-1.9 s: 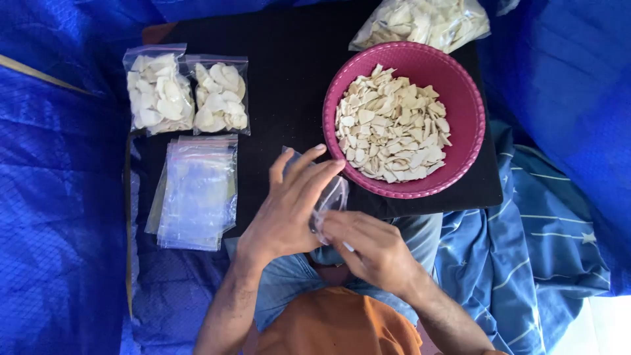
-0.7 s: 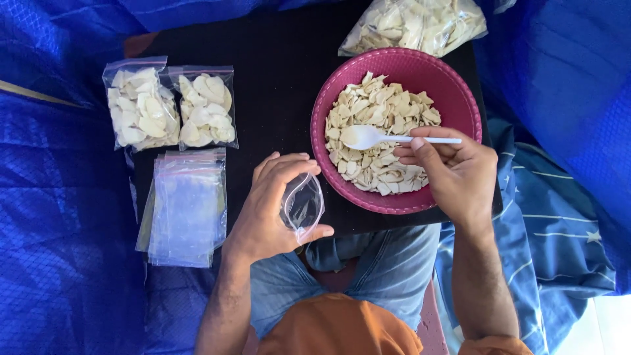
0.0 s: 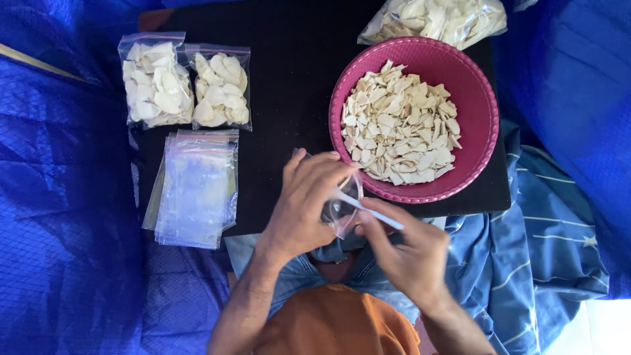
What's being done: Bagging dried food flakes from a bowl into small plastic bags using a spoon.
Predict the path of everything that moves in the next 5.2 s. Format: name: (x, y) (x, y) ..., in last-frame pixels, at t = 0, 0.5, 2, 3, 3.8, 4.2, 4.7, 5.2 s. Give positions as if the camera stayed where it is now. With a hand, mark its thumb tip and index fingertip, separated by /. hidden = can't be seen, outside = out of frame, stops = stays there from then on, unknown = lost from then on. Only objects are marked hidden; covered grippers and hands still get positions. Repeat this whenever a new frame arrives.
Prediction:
small clear zip bag: (341, 202) (324, 198) (323, 202) (300, 182) (321, 191) stops
white plastic spoon: (359, 205) (327, 201) (334, 205) (434, 131) (422, 126) (411, 132) (422, 131) (420, 128)
left hand: (357, 216)/(353, 167) (294, 201)/(262, 149) (281, 185)/(252, 141) (323, 210)/(307, 141) (347, 241)/(327, 144) (348, 241)/(326, 143) (346, 241)/(324, 149) (344, 239)/(325, 155)
right hand: (363, 218)/(368, 201) (342, 213)/(337, 208) (350, 229)/(351, 211) (449, 139)/(455, 130) (436, 132)/(440, 126) (424, 141)/(429, 129) (436, 135)/(439, 127) (438, 133)/(436, 126)

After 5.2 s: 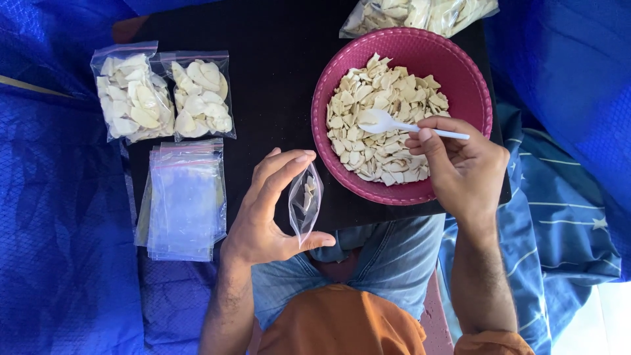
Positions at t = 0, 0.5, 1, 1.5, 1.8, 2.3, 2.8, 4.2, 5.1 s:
small clear zip bag: (305, 200) (306, 199) (300, 198) (300, 182) (294, 181) (292, 190) (276, 176) (319, 196) (324, 222)
white plastic spoon: (406, 127) (401, 120) (407, 124) (421, 161) (403, 153) (393, 161) (395, 179) (316, 209) (318, 235)
left hand: (333, 246)/(306, 164) (335, 239)/(296, 152) (332, 233)/(278, 144) (335, 220)/(284, 128) (319, 223)/(299, 187) (304, 222)/(294, 195) (266, 199)/(258, 176) (343, 260)/(343, 237) (271, 212)/(284, 193)
right hand: (425, 132)/(423, 125) (423, 126)/(419, 117) (438, 133)/(432, 119) (442, 173)/(443, 160) (420, 167)/(416, 157) (414, 176)/(409, 164) (416, 199)/(410, 187) (344, 240)/(335, 228) (362, 276)/(350, 267)

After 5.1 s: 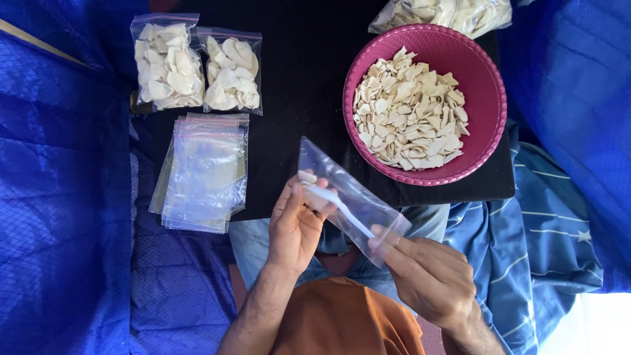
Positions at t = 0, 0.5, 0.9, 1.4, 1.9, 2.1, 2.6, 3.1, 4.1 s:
small clear zip bag: (350, 202) (341, 211) (355, 202) (357, 207) (364, 216) (364, 218) (346, 173) (327, 183) (310, 146)
white plastic spoon: (346, 212) (354, 222) (369, 219) (368, 206) (370, 209) (370, 211) (350, 177) (350, 201) (458, 106)
left hand: (295, 191)/(307, 175) (298, 190)/(299, 172) (297, 190)/(302, 168) (324, 208)/(325, 190) (313, 198)/(326, 187) (326, 206)/(329, 191) (362, 229)/(331, 182) (360, 204)/(344, 182) (319, 169)/(307, 168)
right hand: (387, 254)/(379, 242) (391, 262)/(385, 247) (395, 246)/(395, 229) (396, 246)/(395, 233) (398, 248)/(402, 235) (398, 250)/(401, 238) (370, 223)/(374, 206) (377, 246)/(374, 222) (466, 115)/(468, 103)

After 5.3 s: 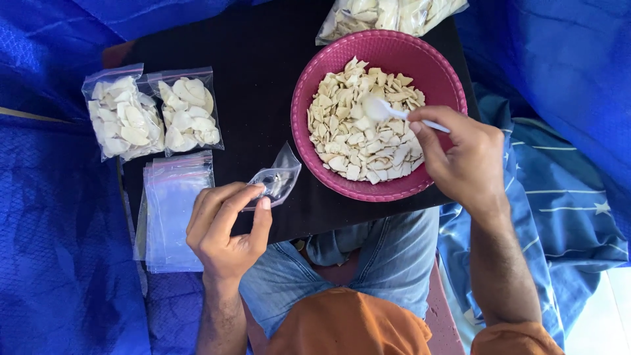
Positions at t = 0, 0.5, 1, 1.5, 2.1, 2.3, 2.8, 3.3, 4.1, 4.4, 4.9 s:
small clear zip bag: (277, 178) (272, 178) (276, 180) (286, 182) (264, 162) (282, 170) (297, 198) (314, 218) (330, 231) stops
white plastic spoon: (402, 114) (409, 123) (385, 134) (368, 146) (398, 173) (357, 196) (317, 202) (321, 211) (335, 236) (334, 237) (336, 225)
left hand: (263, 192)/(262, 188) (273, 209)/(262, 192) (279, 204)/(269, 191) (270, 200)/(276, 196) (260, 192)/(256, 173) (290, 201)/(280, 186) (331, 245)/(325, 230) (301, 257)/(282, 234) (275, 228)/(282, 198) (276, 226)/(294, 199) (296, 230)/(306, 210)
right hand: (419, 122)/(412, 119) (429, 127)/(430, 117) (408, 133)/(402, 128) (393, 143)/(387, 138) (436, 179)/(429, 161) (387, 204)/(382, 191) (334, 220)/(334, 208) (339, 229)/(340, 213) (368, 301)/(363, 288) (372, 267)/(367, 256) (373, 254)/(369, 243)

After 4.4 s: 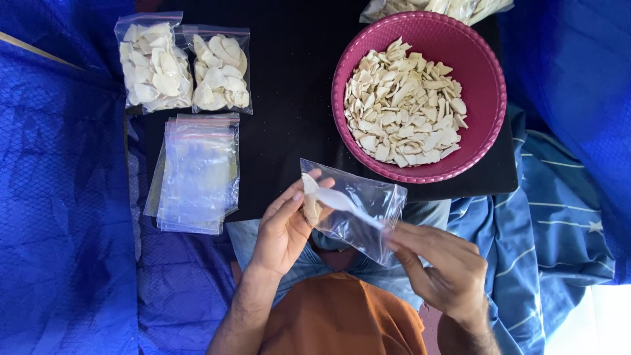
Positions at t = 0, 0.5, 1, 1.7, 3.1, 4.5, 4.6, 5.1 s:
small clear zip bag: (353, 209) (356, 206) (361, 195) (358, 198) (324, 161) (336, 166) stops
white plastic spoon: (359, 213) (363, 200) (367, 196) (362, 198) (451, 119) (433, 105) (432, 98) (433, 81)
left hand: (298, 198)/(316, 174) (316, 204)/(326, 187) (308, 179)/(317, 160) (302, 172)/(320, 159) (336, 187)/(340, 111) (352, 201)/(341, 122) (353, 200)/(339, 123) (350, 203)/(336, 122)
right hand: (393, 246)/(392, 234) (397, 233)/(396, 221) (402, 226)/(400, 218) (393, 226)/(391, 220) (466, 132)/(469, 117) (454, 115)/(453, 107) (451, 108)/(450, 101) (454, 92)/(452, 84)

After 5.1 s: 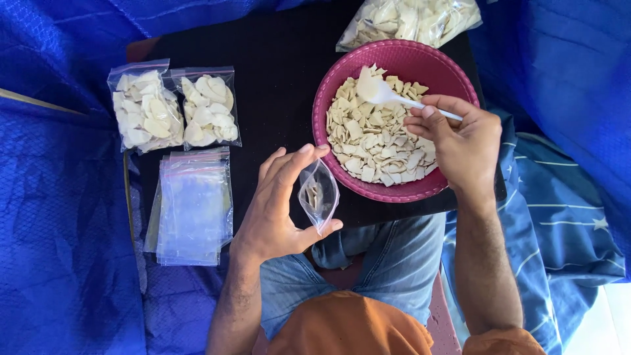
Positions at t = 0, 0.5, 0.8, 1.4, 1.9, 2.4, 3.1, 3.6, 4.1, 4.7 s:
small clear zip bag: (317, 193) (315, 185) (310, 174) (309, 172) (303, 186) (288, 179) (311, 228) (322, 228) (329, 222) (327, 238)
white plastic spoon: (405, 102) (400, 94) (398, 98) (382, 206) (332, 198) (313, 192) (310, 212) (325, 235) (337, 223) (329, 237)
left hand: (336, 224)/(310, 152) (339, 214)/(326, 203) (320, 199)/(318, 194) (318, 196)/(326, 192) (337, 234)/(342, 230) (314, 209)/(309, 213) (259, 223)/(242, 201) (270, 209)/(292, 197) (276, 207)/(297, 190) (278, 205)/(300, 219)
right hand: (426, 111)/(424, 103) (419, 104)/(413, 92) (422, 110)/(417, 99) (413, 224)/(403, 208) (350, 216)/(343, 200) (340, 210)/(331, 196) (348, 234)/(337, 214) (360, 260)/(351, 239) (377, 251)/(367, 236) (355, 259)/(356, 241)

